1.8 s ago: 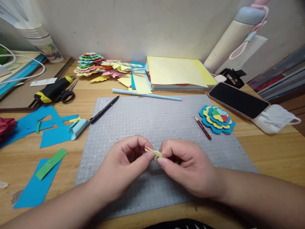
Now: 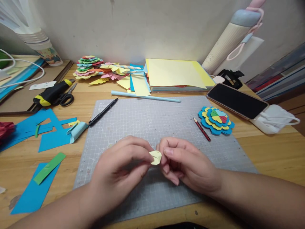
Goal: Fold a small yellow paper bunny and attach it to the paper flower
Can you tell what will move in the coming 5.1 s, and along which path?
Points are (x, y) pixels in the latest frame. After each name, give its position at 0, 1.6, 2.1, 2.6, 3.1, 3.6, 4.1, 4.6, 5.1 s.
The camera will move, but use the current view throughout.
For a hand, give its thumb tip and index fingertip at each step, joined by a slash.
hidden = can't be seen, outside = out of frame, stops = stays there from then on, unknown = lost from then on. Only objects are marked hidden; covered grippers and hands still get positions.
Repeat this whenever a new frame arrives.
small yellow paper bunny: (155, 158) (162, 129) (166, 129) (170, 129) (175, 129) (174, 123) (171, 129) (158, 148) (141, 125)
layered blue and yellow paper flower: (216, 120) (216, 120) (220, 119) (219, 113) (143, 145) (147, 150) (149, 147) (152, 150) (152, 150)
left hand: (146, 160)/(153, 166) (88, 85)/(87, 80) (221, 139)/(218, 102) (217, 129)/(230, 88) (138, 158)/(119, 125) (148, 177)/(131, 164) (161, 175)/(141, 131) (152, 145)/(152, 151) (139, 126)/(135, 133)
right hand: (161, 148)/(164, 163) (163, 130)/(167, 138) unknown

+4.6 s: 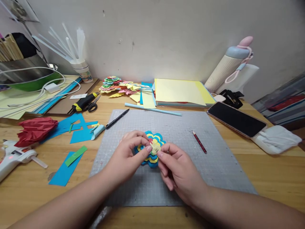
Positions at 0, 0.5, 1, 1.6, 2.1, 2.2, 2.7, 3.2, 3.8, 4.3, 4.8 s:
small yellow paper bunny: (155, 148) (145, 130) (144, 148) (144, 152) (143, 152) (143, 152) (143, 153) (147, 154) stops
layered blue and yellow paper flower: (152, 149) (152, 149) (152, 149) (144, 154) (142, 154) (141, 154) (142, 156) (144, 158) (145, 157) (149, 157) (146, 159)
left hand: (151, 145)/(151, 150) (143, 130)/(140, 135) (144, 147)/(141, 152) (144, 150)/(140, 157) (140, 147)/(138, 135) (140, 156)/(142, 133) (148, 174)/(146, 138) (150, 176)/(142, 143) (149, 172)/(139, 147) (156, 178)/(143, 150) (144, 170)/(138, 142)
right hand: (156, 150)/(161, 159) (168, 134)/(169, 131) (162, 141)/(160, 138) (154, 156)/(144, 152) (152, 159)/(145, 156) (153, 155)/(144, 156) (148, 157)/(145, 158) (149, 157)/(146, 152) (150, 157)/(147, 153) (147, 161)/(151, 152) (149, 159)/(150, 153)

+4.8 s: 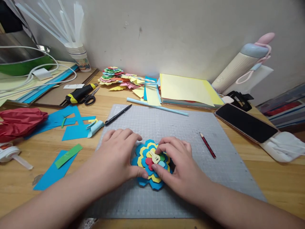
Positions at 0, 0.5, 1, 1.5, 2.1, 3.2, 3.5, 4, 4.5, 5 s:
small yellow paper bunny: (155, 158) (170, 139) (156, 160) (153, 162) stops
left hand: (150, 175)/(143, 143) (152, 188)/(161, 140) (152, 188)/(146, 147) (154, 187)/(145, 151) (154, 186)/(146, 153) (153, 187)/(145, 152) (153, 186)/(146, 153) (153, 188)/(145, 154) (153, 187)/(145, 153) (154, 187)/(145, 149)
right hand: (155, 164)/(157, 156) (169, 143)/(172, 137) (155, 166)/(157, 157) (159, 162)/(157, 157) (156, 167)/(154, 164) (156, 164)/(154, 160) (156, 165)/(153, 162) (154, 166)/(152, 162) stops

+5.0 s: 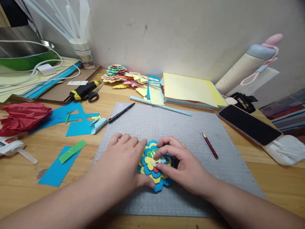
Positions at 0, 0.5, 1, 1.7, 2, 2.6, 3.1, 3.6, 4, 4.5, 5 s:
small yellow paper bunny: (156, 161) (156, 160) (156, 160) (156, 160) (156, 161) (156, 160) (160, 158) (174, 144) (172, 144) (182, 136) (182, 137)
layered blue and yellow paper flower: (154, 165) (154, 166) (154, 165) (154, 165) (153, 165) (154, 166) (156, 167) (155, 164) (157, 160) (162, 159) (159, 158)
left hand: (157, 184)/(148, 147) (154, 158)/(149, 146) (154, 156)/(148, 144) (152, 155)/(148, 143) (152, 155)/(148, 143) (152, 155)/(148, 143) (154, 188)/(162, 150) (155, 193)/(148, 139) (157, 188)/(157, 143) (152, 151)/(146, 138) (148, 181)/(145, 146)
right hand: (157, 164)/(155, 161) (159, 163)/(155, 157) (168, 165)/(166, 177) (167, 174)/(158, 174) (165, 168)/(166, 181) (158, 164)/(158, 158) (161, 162)/(164, 163) (171, 148)/(174, 151) (170, 147)/(173, 151) (179, 137)/(181, 141) (181, 138)/(181, 139)

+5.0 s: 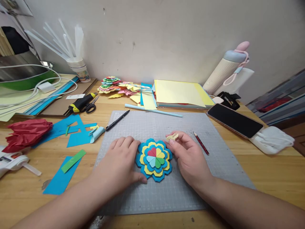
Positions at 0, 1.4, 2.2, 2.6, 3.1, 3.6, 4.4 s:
small yellow paper bunny: (172, 137) (169, 138) (169, 138) (170, 137) (158, 158) (156, 155) (163, 140)
left hand: (145, 182)/(141, 149) (143, 176)/(145, 140) (138, 181)/(145, 140) (145, 188)/(140, 138) (155, 163)/(157, 160) (152, 156)/(151, 159) (152, 172)/(142, 141)
right hand: (170, 139)/(171, 140) (166, 138)/(168, 141) (167, 139)/(167, 142) (168, 138)/(169, 141) (159, 160)/(160, 160) (160, 158)/(161, 161) (165, 141)/(166, 147)

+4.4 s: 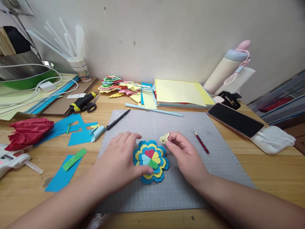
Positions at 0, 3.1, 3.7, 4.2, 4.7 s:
white hot glue gun: (10, 160) hidden hidden (119, 168) hidden

